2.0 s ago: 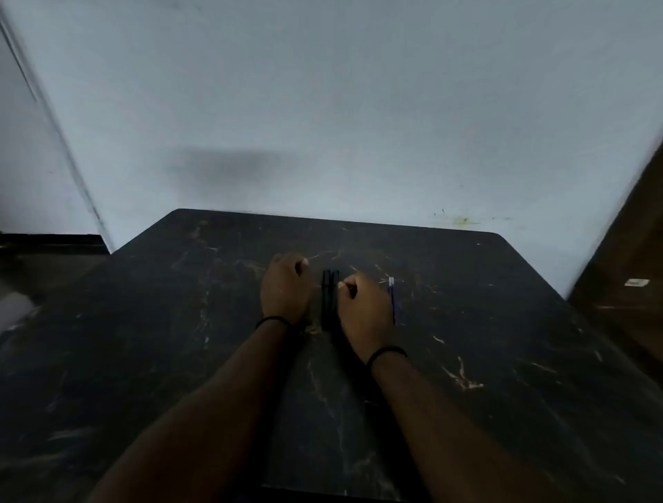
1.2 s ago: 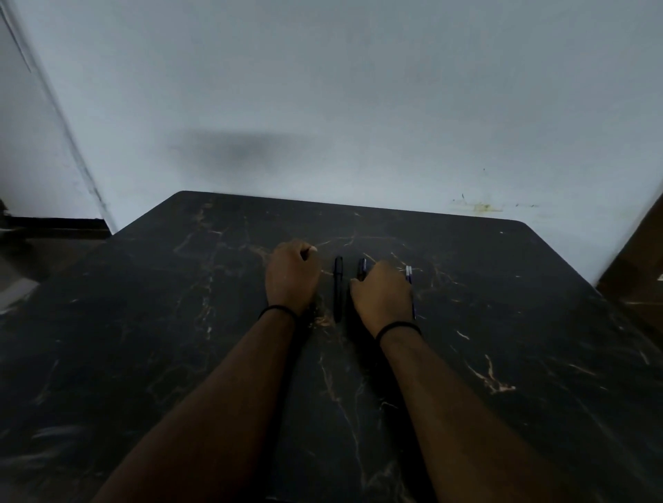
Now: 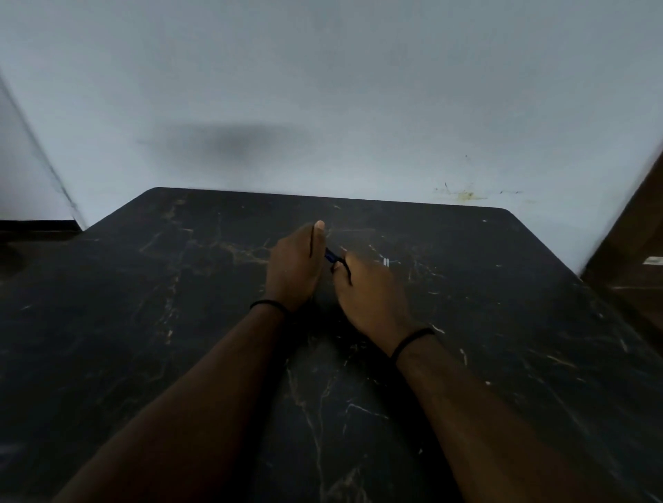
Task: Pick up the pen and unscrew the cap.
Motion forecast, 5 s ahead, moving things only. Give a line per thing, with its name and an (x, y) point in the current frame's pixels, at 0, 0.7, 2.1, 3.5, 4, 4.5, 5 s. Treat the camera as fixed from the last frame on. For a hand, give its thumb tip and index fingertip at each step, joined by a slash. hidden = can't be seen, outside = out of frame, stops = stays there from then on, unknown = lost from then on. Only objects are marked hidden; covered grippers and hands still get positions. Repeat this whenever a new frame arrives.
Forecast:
black pen cap: (328, 254) (282, 269) (257, 286) stops
black pen grip section with blue tip: (338, 260) (334, 258) (331, 240) stops
left hand: (319, 222)/(319, 253) (269, 236)/(266, 265) (329, 231)/(339, 237) (327, 236)/(333, 237) (325, 234)/(332, 238) (327, 234)/(332, 241) (330, 235)/(334, 245)
right hand: (337, 260)/(343, 277) (340, 263)/(348, 281) (332, 261)/(331, 272) (338, 259)/(339, 260) (338, 262)/(339, 266) (334, 265)/(342, 264) (332, 264)/(343, 258)

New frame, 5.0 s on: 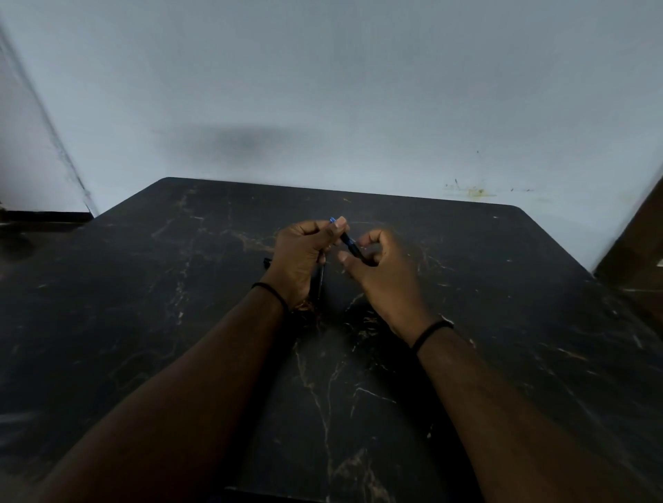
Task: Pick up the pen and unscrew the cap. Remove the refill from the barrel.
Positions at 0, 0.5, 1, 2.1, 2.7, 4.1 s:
black pen barrel: (360, 256) (363, 257) (372, 260) (417, 235) (388, 244) (355, 229)
black pen grip section with blue tip: (341, 231) (341, 232) (320, 221) (393, 293) stops
blue ink refill: hidden hidden (342, 240) (408, 206) (406, 200) (378, 286)
left hand: (341, 222)/(344, 233) (339, 224)/(342, 234) (316, 210)/(322, 222) (371, 240)/(355, 251) (390, 260)/(381, 263) (358, 242)/(341, 257)
right hand: (342, 251)/(353, 246) (345, 251)/(352, 247) (352, 251)/(353, 257) (403, 219)/(402, 222) (401, 211)/(405, 210) (403, 243)/(405, 260)

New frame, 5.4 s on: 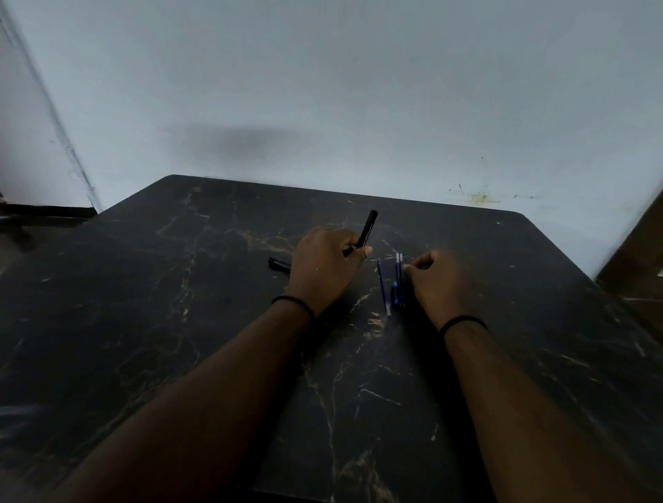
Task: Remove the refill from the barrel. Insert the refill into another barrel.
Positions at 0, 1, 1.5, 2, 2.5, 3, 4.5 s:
black pen barrel: (365, 232) (364, 233) (364, 234) (360, 233) (372, 243) (376, 244) (388, 256)
blue ink refill: (402, 279) (421, 266) (439, 251) (443, 217) (445, 214) (424, 214) (403, 210)
left hand: (369, 245)/(354, 256) (369, 246)/(355, 256) (369, 247)/(355, 259) (363, 245)/(351, 258) (370, 250)/(367, 247) (376, 252)/(370, 249) (329, 213)/(315, 245)
right hand: (401, 261)/(409, 269) (429, 271)/(436, 278) (437, 261)/(450, 254) (430, 218)/(421, 227) (428, 214)/(420, 216) (400, 220)/(397, 227) (381, 228)/(398, 223)

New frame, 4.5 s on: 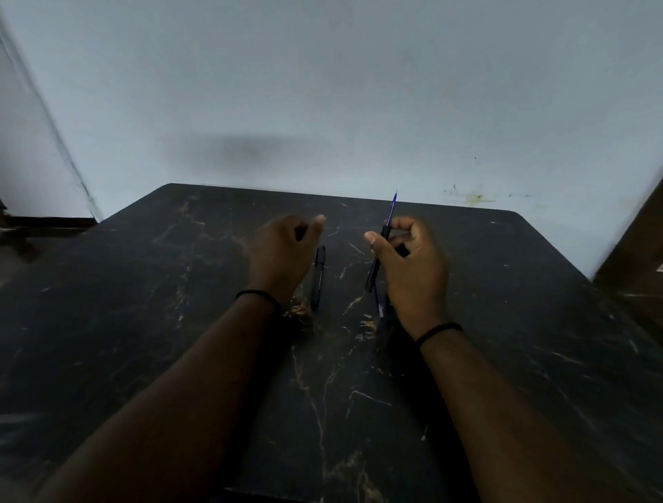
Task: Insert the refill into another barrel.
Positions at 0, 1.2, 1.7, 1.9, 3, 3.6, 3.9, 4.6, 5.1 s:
black pen barrel: (378, 258) (357, 238) stops
black pen grip section with blue tip: (389, 299) (389, 299) hidden hidden hidden hidden hidden hidden (425, 233)
blue ink refill: (391, 213) (373, 201) (373, 202) (373, 201) (372, 202) (372, 203) (372, 203) (372, 203) (375, 208)
blue ink refill: (390, 275) (390, 275) (394, 272) (404, 264) (446, 274) (385, 286) (391, 280) (395, 278) (400, 291)
left hand: (320, 218)/(306, 249) (355, 248)/(352, 243) stops
right hand: (370, 231)/(387, 225) (382, 281)/(392, 283) (379, 285)/(399, 301) (381, 287)/(401, 298) (455, 275)/(463, 278) (395, 269)/(405, 291) (397, 270)/(409, 294) (397, 269)/(409, 291) (424, 226)/(417, 215)

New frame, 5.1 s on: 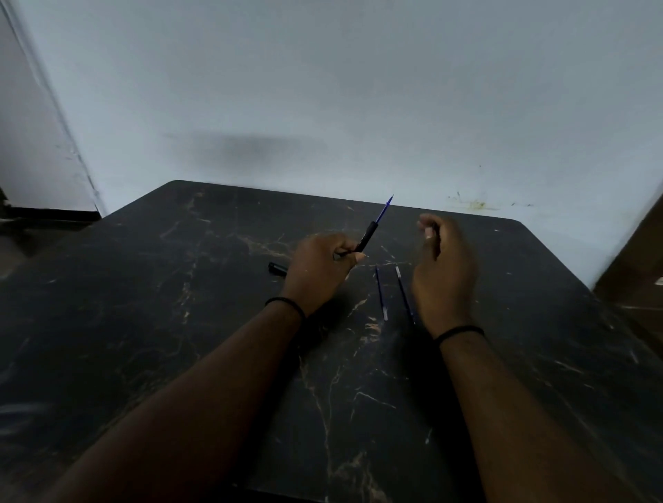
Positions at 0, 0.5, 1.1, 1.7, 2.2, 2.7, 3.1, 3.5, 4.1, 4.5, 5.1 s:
black pen barrel: (364, 242) (366, 249) (368, 252) (369, 253) (371, 255) stops
black pen grip section with blue tip: (434, 239) (439, 220) (437, 228) (438, 232) (430, 235) (417, 243) (416, 244) (407, 236) (408, 231) (409, 232) (410, 236)
blue ink refill: (383, 212) (398, 232) (403, 241) (404, 241) (401, 244) hidden hidden hidden hidden hidden hidden
left hand: (359, 254)/(357, 250) (358, 255)/(357, 259) (360, 255)/(359, 258) (362, 255)/(362, 254) (360, 259)/(361, 259) (367, 262)/(365, 257) stops
right hand: (431, 232)/(424, 220) (446, 212)/(445, 211) (444, 218)/(440, 217) (444, 218)/(440, 220) (433, 221)/(430, 225) (419, 227)/(417, 234) (413, 225)/(413, 246) (413, 230)/(406, 222) (411, 230)/(406, 224) (412, 228)/(404, 218) (408, 229)/(405, 229)

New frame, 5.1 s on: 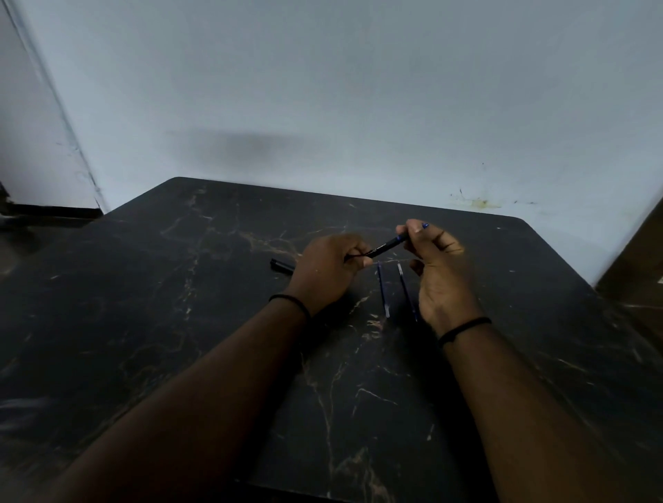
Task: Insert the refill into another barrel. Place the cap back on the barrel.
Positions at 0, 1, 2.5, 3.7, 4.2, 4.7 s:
black pen barrel: (377, 251) (380, 251) (385, 251) (380, 256) (371, 265) (373, 257)
black pen cap: (282, 268) (282, 268) (282, 268) hidden (319, 226) (337, 231)
black pen grip section with blue tip: (412, 233) (415, 233) (419, 233) (360, 233) (347, 248) hidden
left hand: (367, 260)/(368, 257) (369, 262)/(369, 257) (378, 258)/(375, 269) (294, 245)/(287, 262) (310, 219)/(322, 232) (334, 227)/(338, 236)
right hand: (410, 226)/(407, 226) (411, 227)/(411, 228) (417, 228)/(411, 225) (365, 250)/(369, 245) (354, 260)/(356, 258) (361, 261)/(367, 245)

